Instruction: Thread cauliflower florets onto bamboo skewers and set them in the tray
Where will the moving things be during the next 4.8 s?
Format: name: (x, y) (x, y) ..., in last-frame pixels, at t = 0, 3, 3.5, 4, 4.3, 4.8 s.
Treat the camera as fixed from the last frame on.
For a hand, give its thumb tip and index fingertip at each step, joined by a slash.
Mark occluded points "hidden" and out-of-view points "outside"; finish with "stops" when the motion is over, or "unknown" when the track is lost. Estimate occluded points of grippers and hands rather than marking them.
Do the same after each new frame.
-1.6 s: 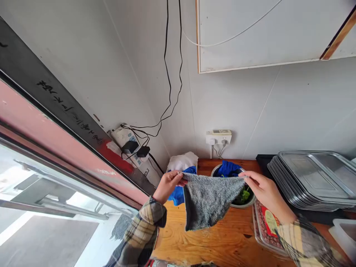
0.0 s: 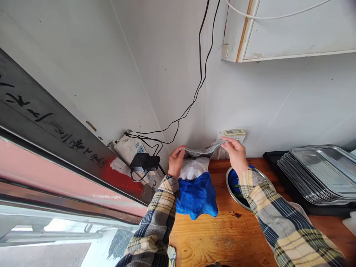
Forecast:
gray knitted cloth: (202, 151) (222, 206) (222, 206) (249, 220) (281, 241) (335, 248)
white cloth: (194, 168) (183, 199) (251, 189) stops
right hand: (226, 141)/(223, 139) (208, 176)/(206, 179) (269, 204)/(265, 199) (248, 216)/(247, 215) (259, 234)/(259, 240) (301, 201)/(295, 203)

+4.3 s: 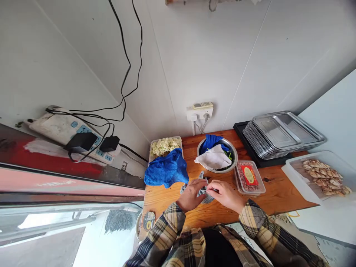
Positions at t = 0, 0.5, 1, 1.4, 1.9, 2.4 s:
gray knitted cloth: (204, 190) (230, 185) (199, 186) (171, 134) (160, 146) (161, 149)
left hand: (204, 197)/(210, 187) (202, 184)/(199, 184) (164, 195)/(165, 198) (132, 130)/(137, 128) (135, 161)/(140, 158) unknown
right hand: (208, 190)/(208, 194) (229, 158)/(227, 160) (242, 158)/(234, 157) (211, 115)/(211, 114) (184, 148)/(183, 149) (183, 158)/(181, 159)

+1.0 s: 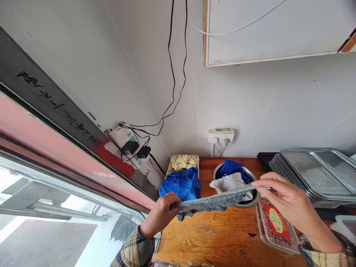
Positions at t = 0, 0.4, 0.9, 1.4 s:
gray knitted cloth: (214, 202) (194, 152) (181, 160) (181, 163)
left hand: (180, 206)/(180, 209) (165, 143)/(169, 142) (159, 169)/(163, 167) unknown
right hand: (260, 188)/(252, 186) (232, 141)/(232, 140) (202, 167)/(201, 167) (200, 176)/(198, 177)

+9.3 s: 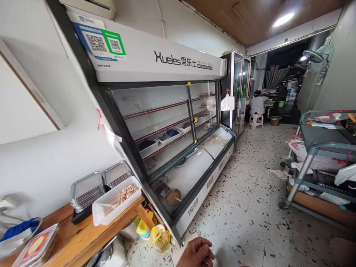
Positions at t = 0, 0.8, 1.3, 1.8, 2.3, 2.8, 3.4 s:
sliding glass fridge door: (205, 108) (205, 108) (205, 108) (205, 108) (205, 108) (202, 98) (202, 98)
left hand: (208, 243)/(211, 247) (229, 155)/(228, 161) (224, 145)/(224, 150) (204, 126)/(203, 129) (195, 113)/(191, 113) (193, 112)/(192, 112) (194, 111)/(190, 109)

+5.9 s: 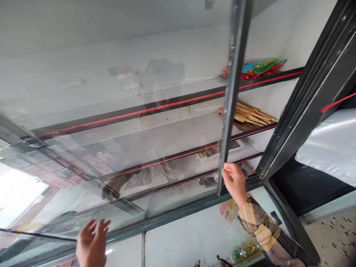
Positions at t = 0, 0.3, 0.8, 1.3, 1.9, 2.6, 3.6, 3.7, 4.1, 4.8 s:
sliding glass fridge door: (133, 126) (63, 137) (42, 184) stops
white plastic tray of cauliflower skewers: (142, 180) (142, 180) (142, 180) (147, 184) (173, 173) stops
dark gray speckled cloth: (144, 177) (144, 177) (144, 177) (147, 178) (181, 168) (182, 168) (191, 164) (191, 164) (194, 162) (172, 170)
right hand: (224, 169)/(223, 166) (176, 191)/(171, 185) (154, 189)/(153, 190) (156, 174)/(156, 177) (191, 166)/(196, 170) (188, 181)/(189, 186) (186, 153)/(184, 154) (186, 153)/(184, 154) (187, 151)/(187, 151) (172, 175)/(169, 174)

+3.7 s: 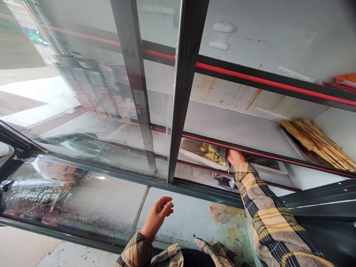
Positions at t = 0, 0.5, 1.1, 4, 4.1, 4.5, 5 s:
sliding glass fridge door: (103, 96) (103, 96) (103, 96) (103, 96) (103, 96) (126, 100) (68, 43)
dark gray speckled cloth: (224, 155) (227, 155) (205, 150) hidden hidden hidden hidden
right hand: (226, 142)/(221, 141) (228, 141)/(225, 140) (203, 154)/(199, 152) unknown

